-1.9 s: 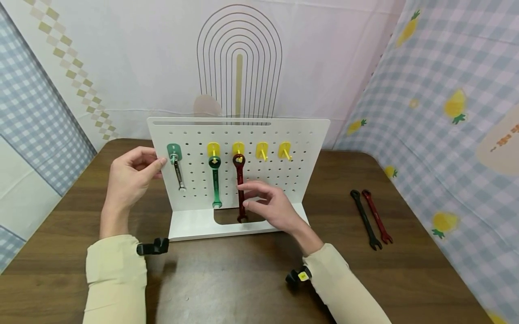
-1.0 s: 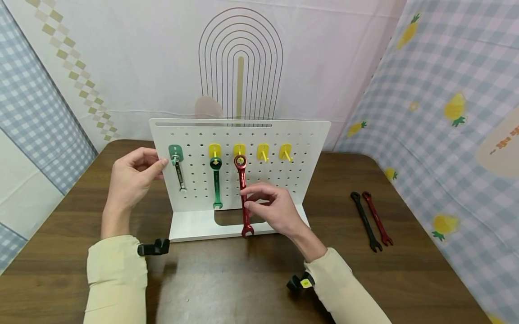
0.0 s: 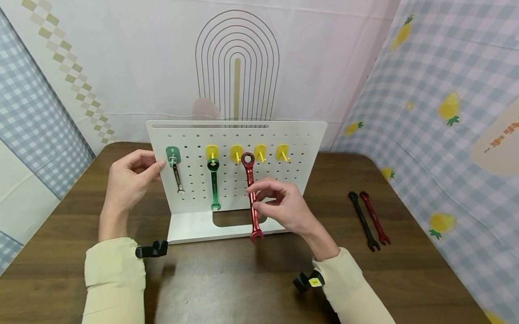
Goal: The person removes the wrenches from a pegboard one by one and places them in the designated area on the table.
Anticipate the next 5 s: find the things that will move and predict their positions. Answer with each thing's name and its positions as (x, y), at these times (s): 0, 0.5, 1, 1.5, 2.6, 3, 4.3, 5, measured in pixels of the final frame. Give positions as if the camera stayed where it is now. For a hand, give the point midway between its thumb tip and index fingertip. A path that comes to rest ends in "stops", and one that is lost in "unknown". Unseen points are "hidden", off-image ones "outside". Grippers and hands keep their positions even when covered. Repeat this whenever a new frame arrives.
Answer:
red combination wrench: (252, 196) (265, 197) (278, 195) (291, 191) (315, 191) (321, 192) (341, 197) (346, 203)
right hand: (254, 199) (264, 197) (277, 192) (290, 187) (314, 187) (320, 188) (340, 193) (345, 198)

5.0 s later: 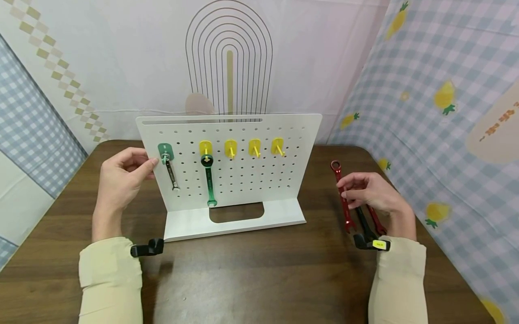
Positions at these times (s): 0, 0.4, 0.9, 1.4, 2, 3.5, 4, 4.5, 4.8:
red combination wrench: (343, 196) (345, 199) (346, 204) (348, 208) (347, 211) stops
right hand: (342, 191) (343, 194) (345, 199) (346, 202) (347, 203) (345, 203) (343, 192) (331, 181) (317, 180)

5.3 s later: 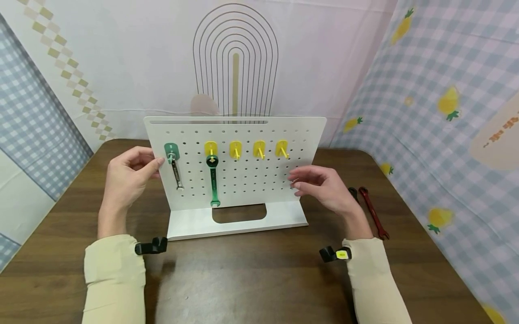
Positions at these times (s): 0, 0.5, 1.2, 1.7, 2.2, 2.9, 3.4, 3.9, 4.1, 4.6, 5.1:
green combination wrench: (214, 182) (214, 182) (214, 182) (214, 182) (214, 182) (214, 182) (214, 183) (215, 193) (215, 196) (216, 196) (222, 201)
right hand: (294, 181) (275, 184) (256, 191) (243, 192) (233, 192) (220, 191) (216, 190) (216, 197) (215, 198) (215, 199) (222, 203)

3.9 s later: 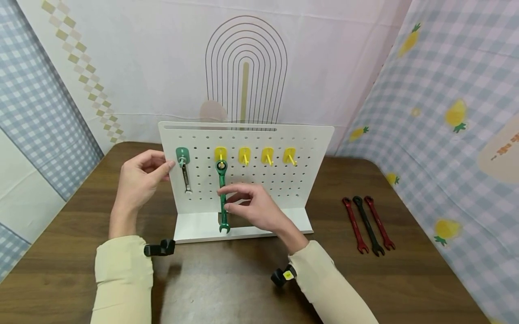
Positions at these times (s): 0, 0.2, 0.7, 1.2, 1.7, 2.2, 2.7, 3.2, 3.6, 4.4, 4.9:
green combination wrench: (223, 197) (223, 199) (224, 200) (230, 204) (245, 209) (257, 210) (266, 210) (275, 210) (283, 211) (303, 212) (316, 214)
right hand: (224, 201) (223, 202) (223, 202) (230, 206) (245, 210) (256, 209) (266, 208) (275, 207) (282, 207) (303, 207) (315, 210)

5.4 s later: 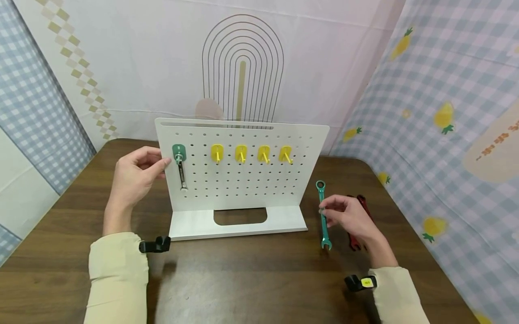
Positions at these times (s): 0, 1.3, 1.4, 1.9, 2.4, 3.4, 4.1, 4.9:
green combination wrench: (324, 215) (339, 222) (339, 222) (337, 223) stops
right hand: (322, 210) (338, 215) (338, 215) (336, 215) (335, 214) (337, 210) (301, 199) (267, 193)

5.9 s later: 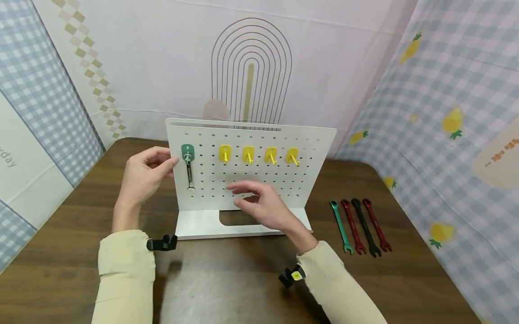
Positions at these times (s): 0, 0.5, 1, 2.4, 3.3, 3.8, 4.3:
small silver wrench: (190, 175) (190, 175) (190, 175) (185, 190) (216, 196) (248, 200) (271, 201)
right hand: (233, 195) (212, 191) (198, 186) (186, 187) (215, 194) (247, 198) (270, 199)

